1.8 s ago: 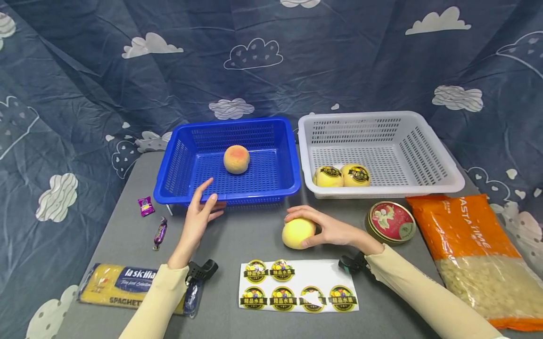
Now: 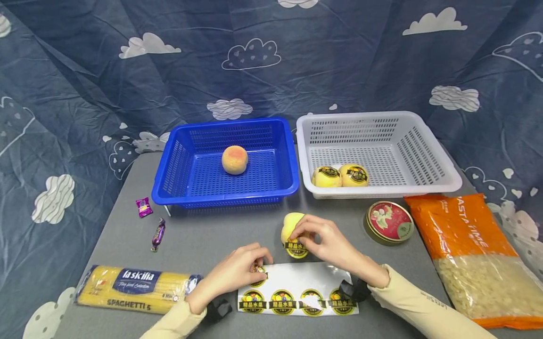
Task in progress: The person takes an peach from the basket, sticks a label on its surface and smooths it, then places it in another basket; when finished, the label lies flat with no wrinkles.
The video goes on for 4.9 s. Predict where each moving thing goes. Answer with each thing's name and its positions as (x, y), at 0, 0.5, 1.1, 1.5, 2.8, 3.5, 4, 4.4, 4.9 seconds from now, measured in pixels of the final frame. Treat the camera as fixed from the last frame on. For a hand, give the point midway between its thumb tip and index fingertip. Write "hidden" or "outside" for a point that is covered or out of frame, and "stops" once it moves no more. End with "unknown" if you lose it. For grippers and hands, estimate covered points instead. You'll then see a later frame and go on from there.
round black and gold label: (296, 247) (298, 229) stops
left hand: (278, 267) (300, 230) (302, 232) (302, 234) (302, 228) (304, 230) (304, 229) (300, 227) (299, 226)
right hand: (302, 239) (307, 221) (308, 229) (310, 227) (312, 216) (314, 220) (309, 227) (313, 225) (314, 219)

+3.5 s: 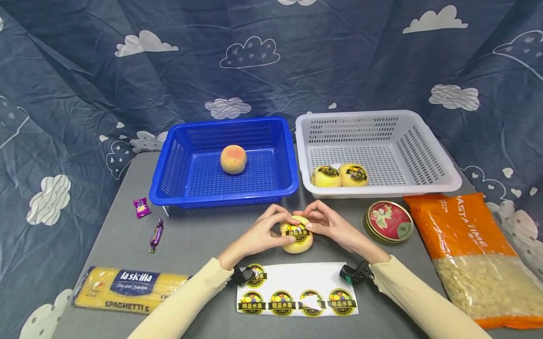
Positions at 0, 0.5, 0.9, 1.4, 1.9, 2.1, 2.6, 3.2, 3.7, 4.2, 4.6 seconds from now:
yellow-pink peach: (296, 234) (296, 235) (295, 235) (296, 235) (297, 235) (296, 236) (297, 235) (329, 156) (331, 141) (334, 154) (331, 158)
round black and gold label: (296, 232) (297, 232) (296, 232) (297, 232) (298, 232) (296, 232) (297, 232) (330, 150) (334, 137) (337, 146) (336, 152)
left hand: (303, 230) (303, 229) (299, 228) (298, 226) (301, 226) (307, 231) (309, 231) (341, 151) (345, 137) (345, 147) (337, 150)
right hand: (313, 221) (308, 227) (312, 225) (313, 219) (314, 215) (319, 215) (398, 199) (431, 186) stops

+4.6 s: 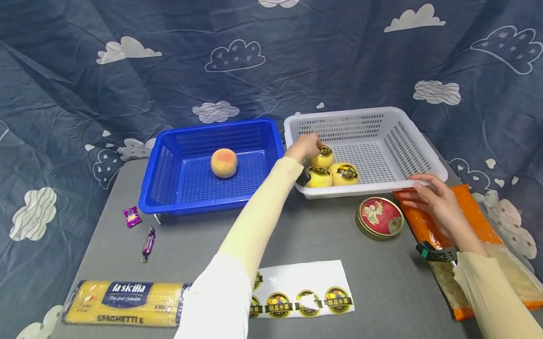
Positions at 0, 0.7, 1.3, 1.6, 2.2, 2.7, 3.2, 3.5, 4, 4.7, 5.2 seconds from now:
yellow-pink peach: (224, 163) (224, 163) (224, 163) (224, 163) (224, 163) (231, 165) (227, 142) (246, 146) (286, 209) (283, 238) (282, 237)
left hand: (326, 149) (276, 144) (211, 200) (203, 194) (201, 192) (202, 192) (202, 192) (203, 193) (204, 194) (203, 193) (230, 228)
right hand: (418, 182) (414, 174) (305, 136) (253, 132) (218, 149) (236, 161) (236, 135) (258, 139) (298, 205) (291, 237) (281, 238)

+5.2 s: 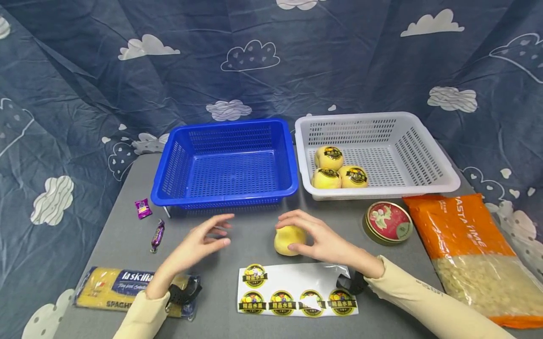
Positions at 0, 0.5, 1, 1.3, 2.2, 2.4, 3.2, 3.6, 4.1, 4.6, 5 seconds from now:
round black and gold label: (255, 276) (255, 276) (256, 282) (255, 283) (280, 248) (290, 237) stops
left hand: (239, 225) (254, 276) (255, 279) (256, 280) (261, 268) (272, 248) (296, 235) (295, 236) (295, 234) stops
right hand: (289, 237) (271, 281) (271, 284) (272, 284) (289, 245) (298, 229) (302, 233) (307, 232) (305, 226) (308, 224) (305, 227)

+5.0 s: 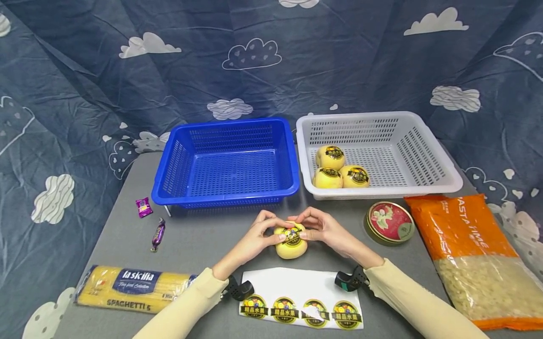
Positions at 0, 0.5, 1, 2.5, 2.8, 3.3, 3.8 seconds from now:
yellow-pink peach: (291, 240) (290, 240) (291, 242) (292, 244) (292, 245) (293, 245) (317, 212)
round black and gold label: (292, 235) (291, 236) (292, 237) (292, 239) (295, 242) (296, 243) (317, 209)
left hand: (296, 230) (301, 236) (298, 235) (298, 235) (300, 237) (308, 240) (331, 210)
right hand: (306, 227) (304, 230) (308, 228) (308, 232) (308, 228) (328, 214) (426, 192)

